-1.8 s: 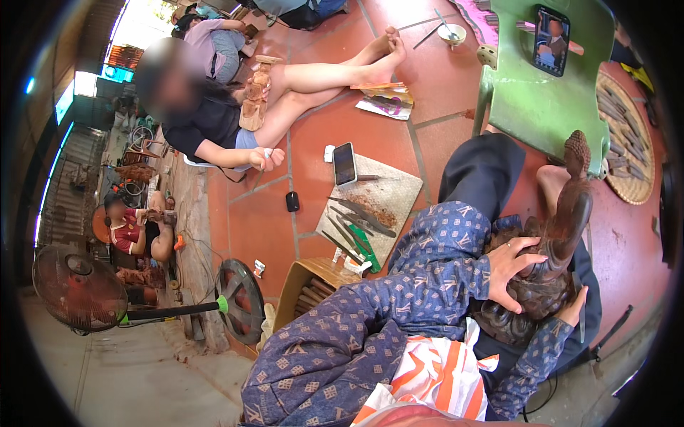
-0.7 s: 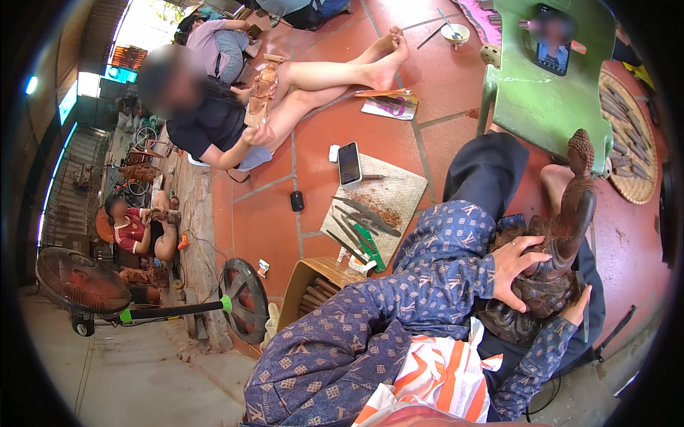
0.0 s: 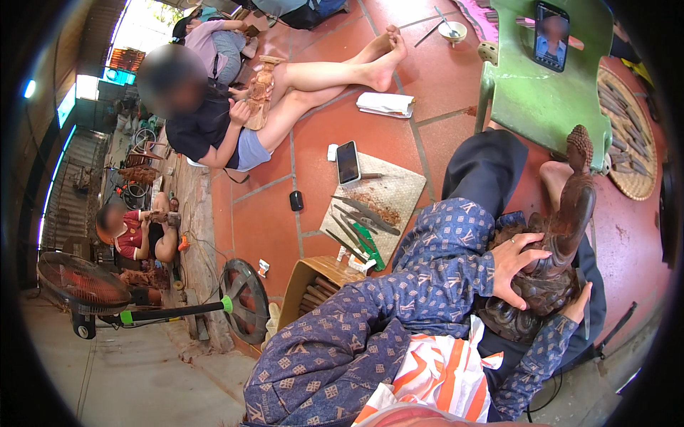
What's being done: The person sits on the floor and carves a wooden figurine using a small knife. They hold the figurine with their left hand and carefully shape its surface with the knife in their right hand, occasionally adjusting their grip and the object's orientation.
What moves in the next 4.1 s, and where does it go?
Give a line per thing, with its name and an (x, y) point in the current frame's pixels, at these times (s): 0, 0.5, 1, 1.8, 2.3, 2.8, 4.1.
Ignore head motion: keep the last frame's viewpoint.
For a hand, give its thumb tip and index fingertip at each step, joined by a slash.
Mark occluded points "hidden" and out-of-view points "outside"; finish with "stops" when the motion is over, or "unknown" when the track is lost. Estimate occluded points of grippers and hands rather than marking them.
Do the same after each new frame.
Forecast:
right hand: (578, 286)/(585, 278) (590, 284)/(580, 277) (590, 285)/(581, 276) (589, 284)/(582, 275) (590, 282)/(580, 275) stops

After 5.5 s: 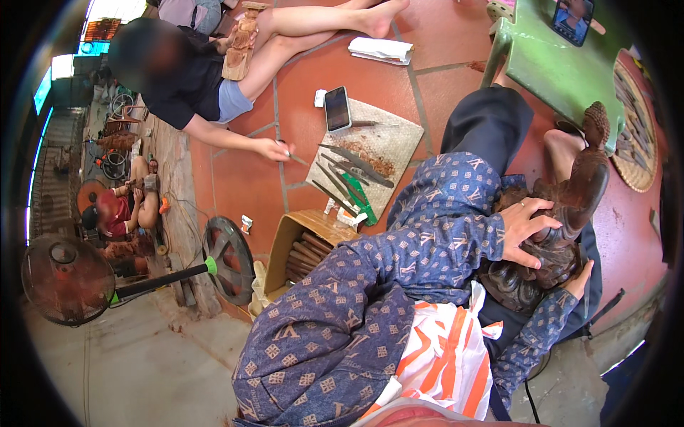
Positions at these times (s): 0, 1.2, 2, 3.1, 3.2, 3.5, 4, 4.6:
dark wooden Buddha figurine: (556, 222) (548, 220) (553, 222) (545, 214) stops
small flat steel carving knife: (587, 283) (587, 289) (582, 282) (571, 269) stops
left hand: (532, 268)/(557, 224) (439, 161)/(429, 167) (550, 227)/(554, 195) (542, 222)/(549, 189) (542, 222)/(549, 189) (541, 223)/(548, 190) (540, 222)/(546, 190) (524, 249)/(546, 211)
right hand: (581, 263)/(587, 255) (591, 264)/(584, 258) (586, 262)/(579, 251) (576, 249)/(570, 241) stops

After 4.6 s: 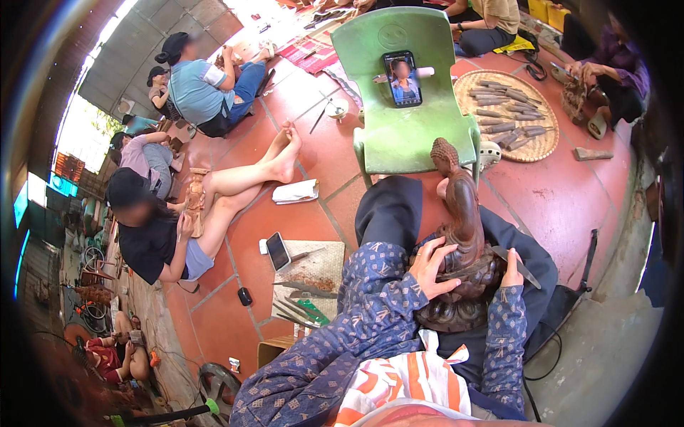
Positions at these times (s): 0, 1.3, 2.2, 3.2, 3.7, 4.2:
small flat steel carving knife: (518, 266) (485, 324) (466, 323) stops
left hand: (454, 280)/(451, 243) (435, 302)/(440, 244) (452, 309)/(460, 268) stops
right hand: (512, 250)/(505, 249) (476, 311)/(472, 309) (452, 314)/(452, 308) stops

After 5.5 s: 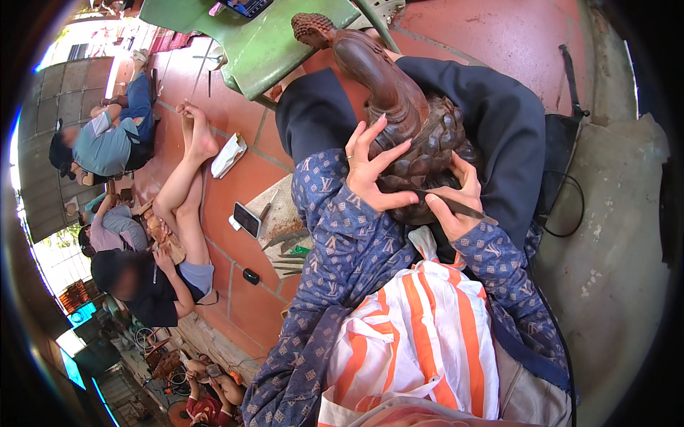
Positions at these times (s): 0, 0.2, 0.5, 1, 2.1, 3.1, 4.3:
small flat steel carving knife: (455, 206) (458, 206) (466, 205) (472, 209) (460, 191) (462, 187) (480, 177)
left hand: (418, 199)/(408, 148) (422, 196)/(409, 146) (423, 190)/(407, 138) (414, 187)/(401, 141) (427, 195)/(403, 133) (428, 190)/(404, 137) (422, 185)/(399, 135)
right hand: (429, 199)/(428, 191) (431, 197)/(429, 190) (441, 194)/(441, 189) (455, 202)/(454, 196) (439, 190)/(438, 185) (440, 188)/(441, 181) (461, 177)/(455, 172)

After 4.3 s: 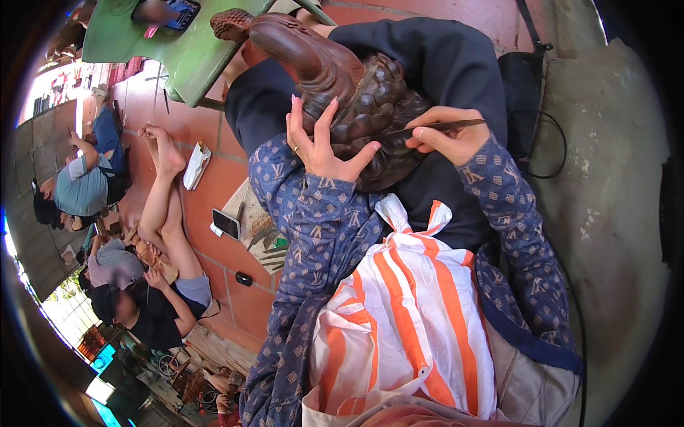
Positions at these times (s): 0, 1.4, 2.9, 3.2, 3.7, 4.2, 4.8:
small flat steel carving knife: (436, 127) (418, 126) (436, 116) (459, 122) hidden hidden (402, 164)
left hand: (376, 149)/(337, 103) (394, 146)/(359, 104) (369, 143)/(335, 103) (311, 139)/(280, 112) (360, 164)/(338, 112) (373, 159)/(366, 108) (372, 161)/(374, 107)
right hand: (414, 131)/(407, 127) (403, 132)/(397, 129) (418, 118)/(414, 117) (442, 118)/(437, 116) (395, 180)/(391, 167) stops

